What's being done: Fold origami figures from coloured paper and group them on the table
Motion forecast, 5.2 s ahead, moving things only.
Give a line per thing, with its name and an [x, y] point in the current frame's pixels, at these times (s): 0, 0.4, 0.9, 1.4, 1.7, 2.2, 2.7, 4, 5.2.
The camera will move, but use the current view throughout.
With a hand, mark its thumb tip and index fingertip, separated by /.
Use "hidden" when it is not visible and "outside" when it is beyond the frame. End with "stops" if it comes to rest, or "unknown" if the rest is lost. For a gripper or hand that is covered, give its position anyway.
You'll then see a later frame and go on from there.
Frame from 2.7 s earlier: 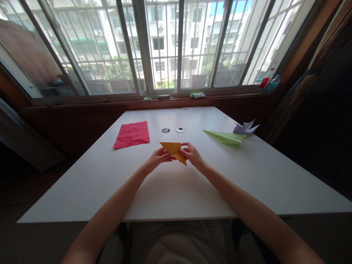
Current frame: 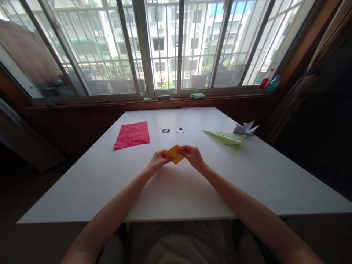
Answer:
orange origami paper: [175, 154] [175, 152] [175, 150] [173, 151] [172, 154] [173, 153] [171, 142] [172, 147] [177, 151]
left hand: [175, 159]/[172, 155] [174, 157]/[172, 154] [174, 157]/[174, 147] [169, 150]/[171, 149] [169, 149]/[168, 145] [169, 150]/[167, 146] [170, 148]/[171, 146] [167, 148]/[168, 148] [176, 160]/[175, 146]

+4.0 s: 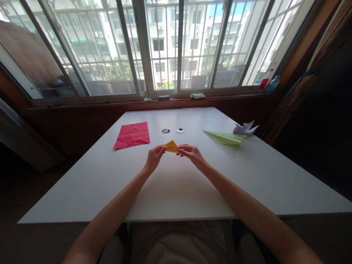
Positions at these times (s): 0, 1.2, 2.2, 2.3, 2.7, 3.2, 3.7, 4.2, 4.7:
orange origami paper: [172, 147] [177, 152] [171, 151] [172, 151] [173, 152] [174, 157] [174, 158] [173, 148] [169, 149]
left hand: [167, 148]/[168, 148] [176, 160]/[175, 146] [174, 157]/[171, 142] [174, 158]/[171, 143] [175, 158]/[176, 156] [174, 154]/[173, 153] [173, 153]/[173, 152] [162, 145]/[161, 146] [169, 150]/[169, 147]
right hand: [179, 150]/[177, 150] [176, 156]/[176, 149] [177, 154]/[175, 152] [176, 154]/[176, 148] [177, 153]/[176, 149] [175, 155]/[176, 155] [176, 153]/[177, 155] [185, 143]/[185, 146] [182, 146]/[183, 149]

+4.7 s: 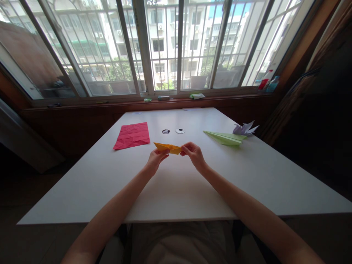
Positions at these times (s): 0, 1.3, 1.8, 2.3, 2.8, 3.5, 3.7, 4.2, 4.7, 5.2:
orange origami paper: [169, 149] [166, 148] [172, 153] [173, 151] [174, 152] [174, 153] [173, 154] [173, 155] [173, 156] [170, 158]
left hand: [169, 151]/[169, 147] [172, 151]/[175, 149] [175, 155]/[178, 152] [176, 156]/[178, 152] [174, 156]/[177, 151] [173, 158]/[178, 152] [173, 158]/[178, 152] [175, 156]/[178, 153] [174, 155]/[176, 154] [171, 156]/[172, 159]
right hand: [182, 147]/[183, 149] [176, 156]/[174, 152] [176, 155]/[174, 154] [177, 155]/[174, 153] [177, 154]/[175, 154] [177, 155]/[175, 154] [177, 156]/[175, 154] [176, 155]/[174, 156] [177, 152]/[174, 153] [173, 159]/[174, 160]

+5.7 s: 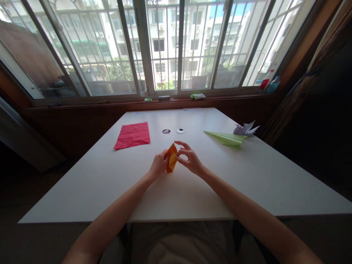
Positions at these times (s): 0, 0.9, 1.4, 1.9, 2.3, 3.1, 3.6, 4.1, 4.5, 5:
orange origami paper: [172, 158] [171, 159] [172, 156] [175, 155] [177, 153] [178, 159] [180, 161] stops
left hand: [171, 154]/[172, 157] [169, 156]/[170, 161] [167, 151]/[168, 157] [171, 153]/[172, 151] [174, 154]/[174, 153] [171, 153]/[173, 152] [175, 157]/[174, 150] [173, 157]/[175, 155] [173, 157]/[174, 158] [175, 157]/[177, 159]
right hand: [176, 158]/[177, 160] [177, 162]/[175, 164] [182, 157]/[183, 160] [178, 154]/[180, 148] [183, 150]/[187, 146] [179, 154]/[176, 153] [180, 157]/[180, 158] stops

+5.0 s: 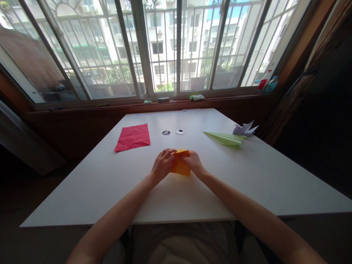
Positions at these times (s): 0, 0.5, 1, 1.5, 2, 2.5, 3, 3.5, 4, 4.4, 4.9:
orange origami paper: [181, 163] [183, 161] [180, 159] [182, 161] [184, 154] [179, 157] [178, 157] [177, 159] [174, 164] [175, 161] [175, 155]
left hand: [174, 159]/[176, 160] [176, 161]/[179, 163] [172, 155]/[173, 155] [175, 159]/[175, 159] [176, 157]/[171, 145] [173, 157]/[172, 147] [171, 157]/[174, 148] [169, 154]/[172, 149] [170, 153]/[169, 153] [171, 155]/[170, 151] [168, 153]/[171, 147]
right hand: [181, 156]/[179, 158] [184, 155]/[182, 158] [181, 153]/[181, 157] [179, 155]/[180, 158] [185, 149]/[185, 149] [182, 151]/[183, 152] [184, 152]/[179, 145] [182, 156]/[178, 151] [178, 156]/[176, 151] [179, 153]/[177, 149] [181, 153]/[178, 145]

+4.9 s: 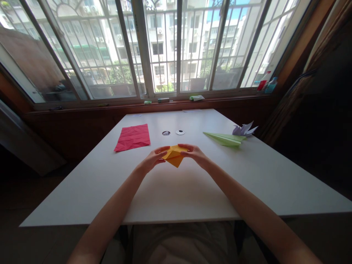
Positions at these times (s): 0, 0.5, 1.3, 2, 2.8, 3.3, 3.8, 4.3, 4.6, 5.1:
orange origami paper: [174, 155] [177, 155] [174, 155] [177, 153] [178, 158] [175, 156] [170, 154] [173, 155] [179, 159] [181, 160]
left hand: [168, 153]/[171, 147] [173, 160]/[174, 149] [167, 149]/[168, 146] [169, 153]/[170, 152] [178, 159]/[180, 152] [179, 161]/[180, 156] [168, 148]/[176, 151] [174, 153]/[176, 156] [178, 159]/[178, 159] [178, 160]/[179, 164]
right hand: [181, 153]/[178, 145] [183, 147]/[179, 147] [182, 148]/[182, 148] [182, 148]/[180, 146] [178, 157]/[175, 154] [178, 157]/[176, 154] [184, 146]/[179, 150] [181, 148]/[179, 146] [180, 150]/[179, 152] [184, 146]/[185, 152]

